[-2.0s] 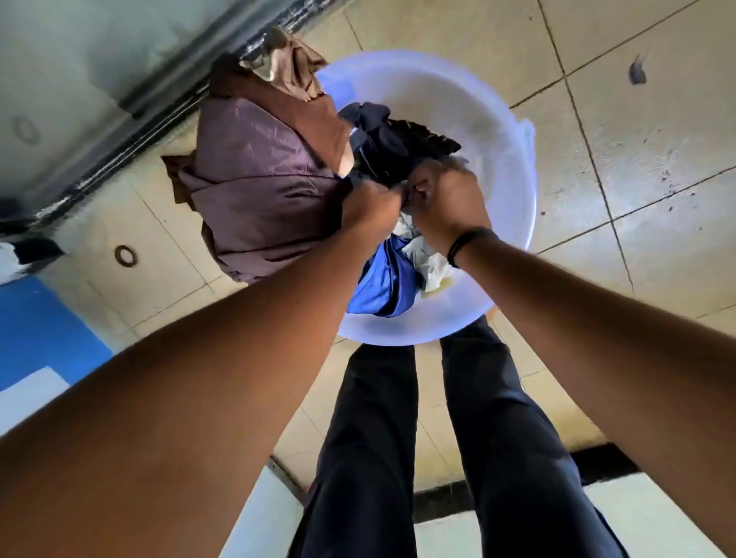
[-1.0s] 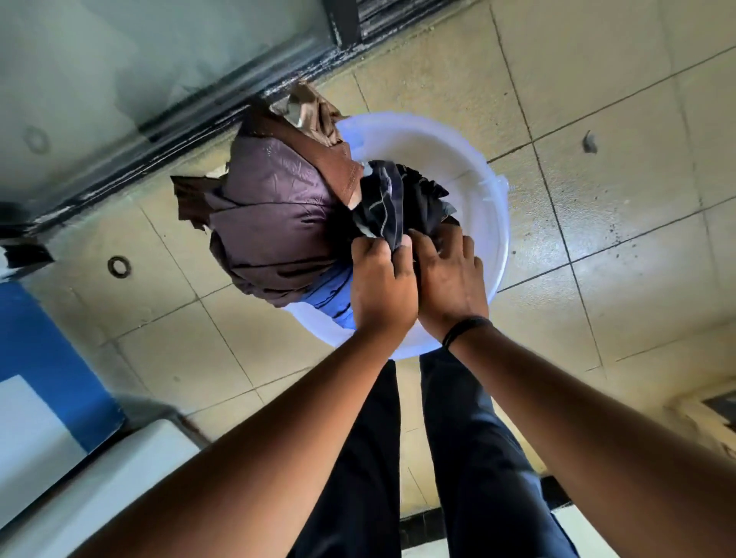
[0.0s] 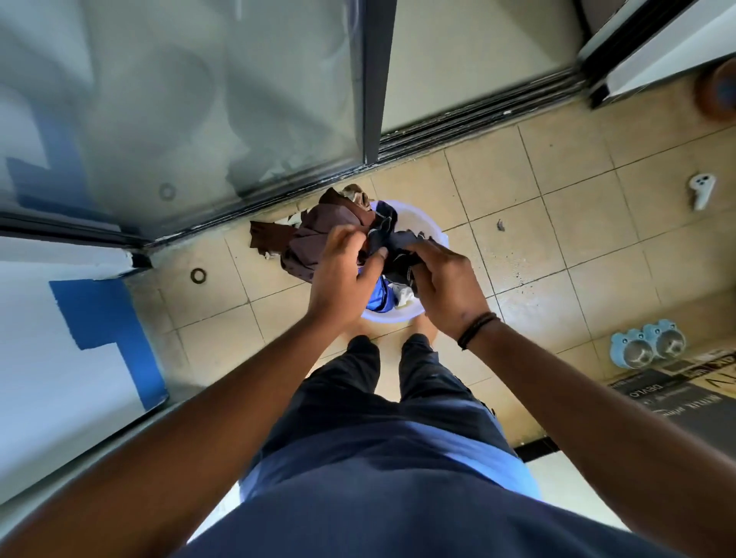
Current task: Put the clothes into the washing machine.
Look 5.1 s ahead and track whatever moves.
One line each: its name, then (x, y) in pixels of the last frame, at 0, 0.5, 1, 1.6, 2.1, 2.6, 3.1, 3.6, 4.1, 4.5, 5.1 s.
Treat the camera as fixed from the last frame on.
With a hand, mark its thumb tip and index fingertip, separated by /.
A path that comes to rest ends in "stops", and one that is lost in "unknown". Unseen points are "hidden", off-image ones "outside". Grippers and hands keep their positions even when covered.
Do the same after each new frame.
black garment with white piping: (393, 247) (415, 265) (399, 275) (439, 264) (406, 275) (420, 275) (448, 277) (313, 373) outside outside outside
left hand: (382, 252)/(368, 242) (422, 293)/(413, 270) (389, 213)/(385, 219) (456, 314)/(440, 220) (411, 246)/(383, 244) (382, 208)/(396, 241) (454, 322)/(412, 227) (316, 381)/(274, 362) outside outside outside
right hand: (423, 261)/(405, 247) (428, 242)/(433, 242) (400, 316)/(399, 233) (429, 208)/(418, 225) (422, 240)/(429, 187) (417, 279)/(404, 216) (415, 239)/(418, 255) (291, 331)/(310, 334) outside/(137, 553) outside outside

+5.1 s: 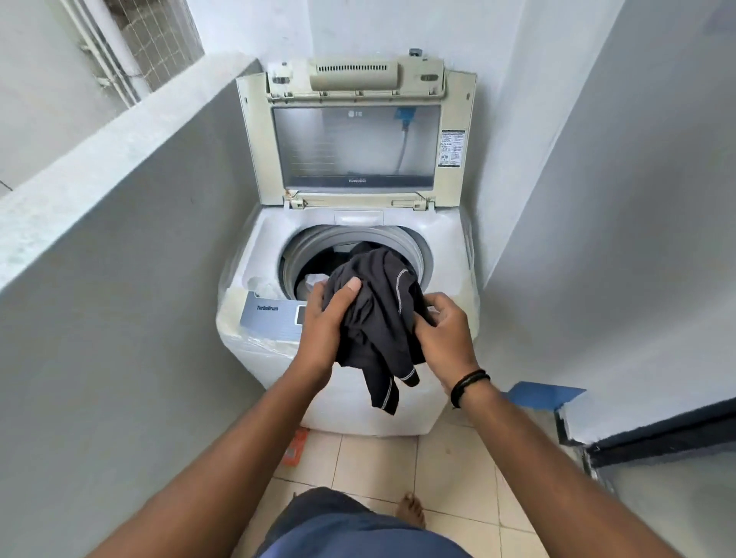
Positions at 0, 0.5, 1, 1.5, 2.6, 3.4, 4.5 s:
black garment with white piping: (377, 316) (345, 213) (335, 202) (347, 204) (351, 292) (354, 287) (352, 293)
left hand: (358, 282)/(353, 281) (307, 179)/(314, 186) (294, 160)/(298, 163) (329, 185)/(328, 182) (335, 332)/(349, 292) (329, 287)/(340, 284) (344, 319)/(342, 281)
right hand: (405, 308)/(408, 309) (381, 194)/(387, 189) (396, 184)/(383, 168) (385, 207)/(382, 211) (375, 325)/(356, 282) (350, 304)/(344, 308) (361, 330)/(346, 287)

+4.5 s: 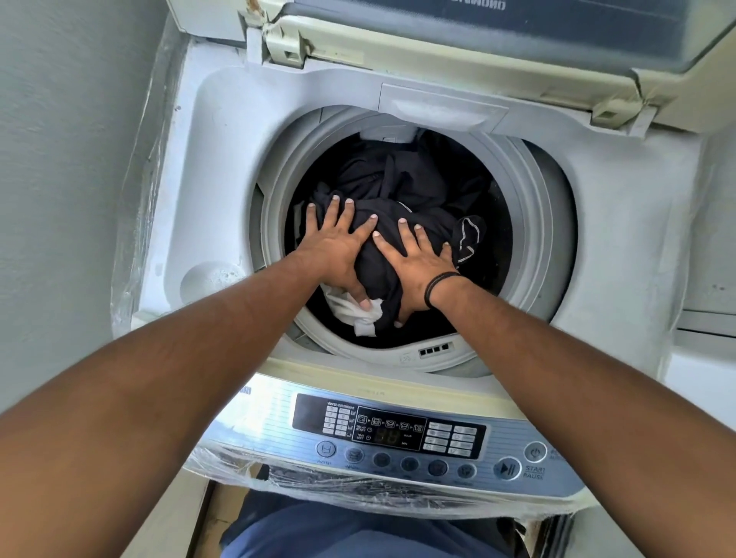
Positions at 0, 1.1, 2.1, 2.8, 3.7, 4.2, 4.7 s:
black garment with white piping: (389, 247) (408, 288) (408, 288) hidden hidden hidden hidden
left hand: (371, 305)/(372, 211) (377, 312)/(345, 265) outside/(689, 544) outside outside outside outside
right hand: (397, 328)/(379, 231) (575, 312)/(563, 303) outside outside outside outside outside

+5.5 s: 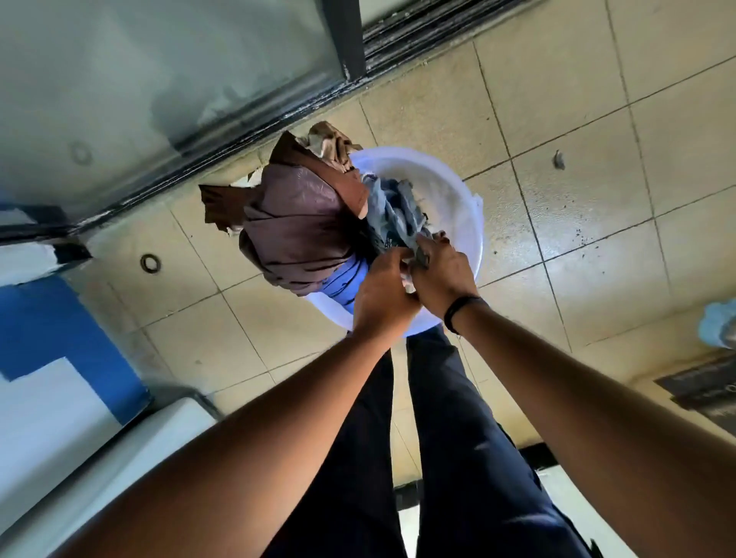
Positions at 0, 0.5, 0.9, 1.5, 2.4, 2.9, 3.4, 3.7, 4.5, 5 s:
light blue shirt: (397, 219) (416, 288) (390, 360) (350, 370) (419, 415) (392, 456) (429, 553) outside (328, 408) (302, 537)
left hand: (416, 290)/(414, 263) (415, 448)/(386, 335) (375, 451)/(388, 383) (327, 446)/(358, 432) outside/(377, 491) outside unknown
right hand: (421, 264)/(407, 248) (462, 418)/(401, 366) outside/(349, 401) (385, 557)/(339, 463) (444, 435)/(447, 457) outside/(437, 429) unknown

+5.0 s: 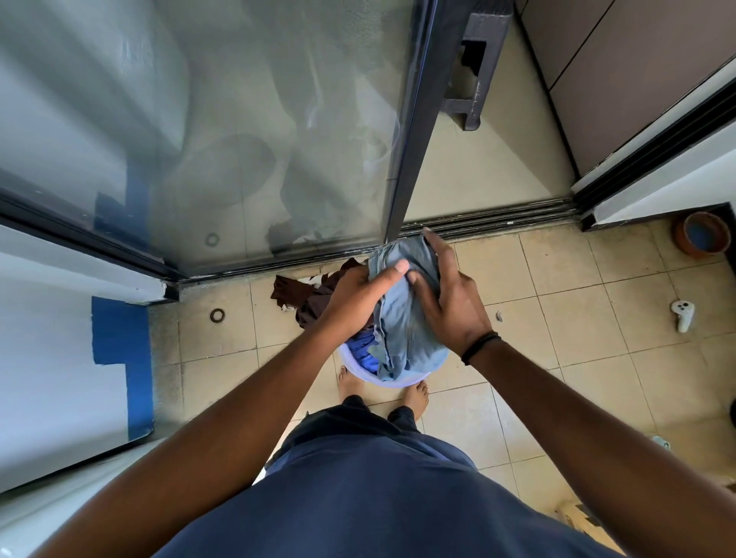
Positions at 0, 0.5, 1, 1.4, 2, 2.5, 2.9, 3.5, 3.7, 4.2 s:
light blue shirt: (403, 308) (402, 315) (385, 278) (401, 294) (393, 306) (273, 407) outside outside outside outside
left hand: (409, 266)/(409, 272) (410, 299)/(395, 239) (363, 223)/(375, 243) (370, 245)/(370, 263) (355, 282)/(333, 272) (196, 439)/(165, 429) outside outside outside unknown
right hand: (415, 272)/(431, 231) (409, 242)/(419, 275) (362, 330)/(366, 243) (400, 240)/(420, 223) (412, 228)/(379, 251) (232, 322)/(225, 352) outside outside outside outside

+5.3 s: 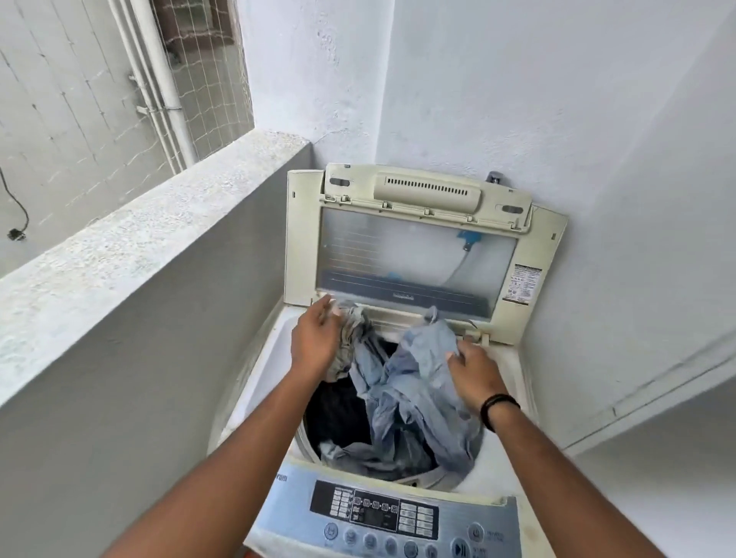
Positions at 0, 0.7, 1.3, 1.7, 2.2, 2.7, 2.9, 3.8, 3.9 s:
light blue shirt: (408, 391) (374, 398) (366, 401) (370, 405) (368, 417) (375, 424) (374, 421) (424, 425) (424, 425)
left hand: (338, 317)/(328, 301) (361, 408)/(354, 419) (362, 419)/(353, 416) (366, 399)/(378, 379) (358, 434)/(366, 377) (356, 456)/(357, 405) (361, 447)/(358, 397) (406, 433)/(379, 400) (406, 428)/(385, 399)
right hand: (455, 365)/(452, 376) (377, 405)/(372, 391) (403, 422)/(410, 380) (415, 421)/(424, 406) (385, 440)/(386, 380) (366, 487)/(367, 409) (370, 478)/(369, 404) (493, 429)/(490, 431) (506, 433)/(502, 434)

